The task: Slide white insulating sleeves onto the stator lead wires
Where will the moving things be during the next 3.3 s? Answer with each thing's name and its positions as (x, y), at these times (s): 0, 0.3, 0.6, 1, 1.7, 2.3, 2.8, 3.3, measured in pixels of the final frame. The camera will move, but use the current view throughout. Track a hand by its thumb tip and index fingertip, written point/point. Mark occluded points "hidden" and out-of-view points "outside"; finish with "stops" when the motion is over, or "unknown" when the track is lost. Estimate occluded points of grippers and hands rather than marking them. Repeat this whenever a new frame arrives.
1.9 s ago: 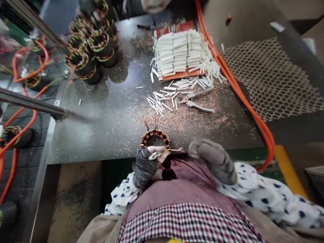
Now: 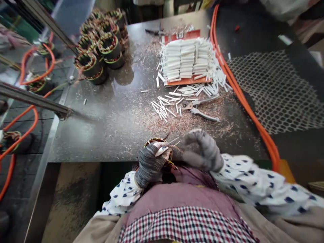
left hand: (168, 148)/(168, 145) (169, 150)/(169, 146) (169, 151)/(170, 147) (170, 150)/(166, 143) (171, 144)/(173, 142) (172, 145)/(173, 143) (172, 146)/(174, 143) (153, 137)/(148, 125)
right hand: (174, 151)/(179, 147) (182, 139)/(191, 155) (186, 139)/(195, 158) (180, 145)/(181, 156) (182, 148)/(181, 138) unknown

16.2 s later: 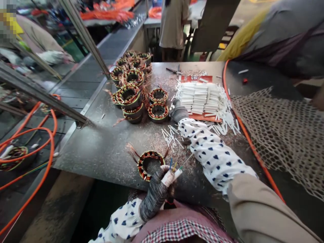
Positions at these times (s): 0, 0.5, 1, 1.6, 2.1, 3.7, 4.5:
orange cable with lead wires: (171, 175) (166, 175) (167, 178) (171, 187) (180, 203) (169, 189) (169, 203)
white insulating sleeve: hidden hidden hidden (189, 132) (201, 161) (166, 178) (167, 191)
white insulating sleeve: hidden hidden hidden hidden hidden (181, 143) (187, 157)
left hand: (177, 171)/(175, 176) (170, 168)/(170, 172) (170, 173)/(169, 173) (178, 182)/(172, 182) (186, 200)/(184, 205) (175, 183)/(172, 187) (177, 198)/(172, 205)

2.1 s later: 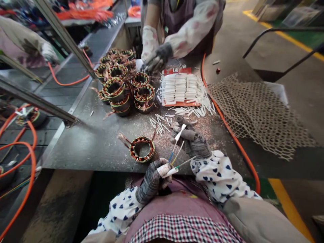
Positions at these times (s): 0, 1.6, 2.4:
orange cable with lead wires: (167, 169) (157, 159) (157, 168)
white insulating sleeve: (180, 132) (154, 152) (155, 160)
white insulating sleeve: hidden (165, 124) (168, 130)
left hand: (170, 164)/(171, 172) (160, 152)/(160, 159) (162, 161)/(160, 172)
right hand: (179, 133)/(178, 121) (161, 120)/(164, 108) (167, 128)/(172, 115)

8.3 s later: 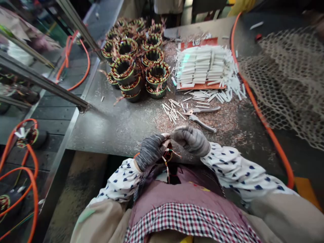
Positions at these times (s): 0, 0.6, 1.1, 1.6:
left hand: (168, 141)/(172, 137) (168, 141)/(170, 139) (169, 142)/(170, 141) (160, 134)/(151, 122)
right hand: (175, 136)/(177, 134) (179, 135)/(186, 146) (182, 131)/(189, 148) (193, 126)/(191, 132)

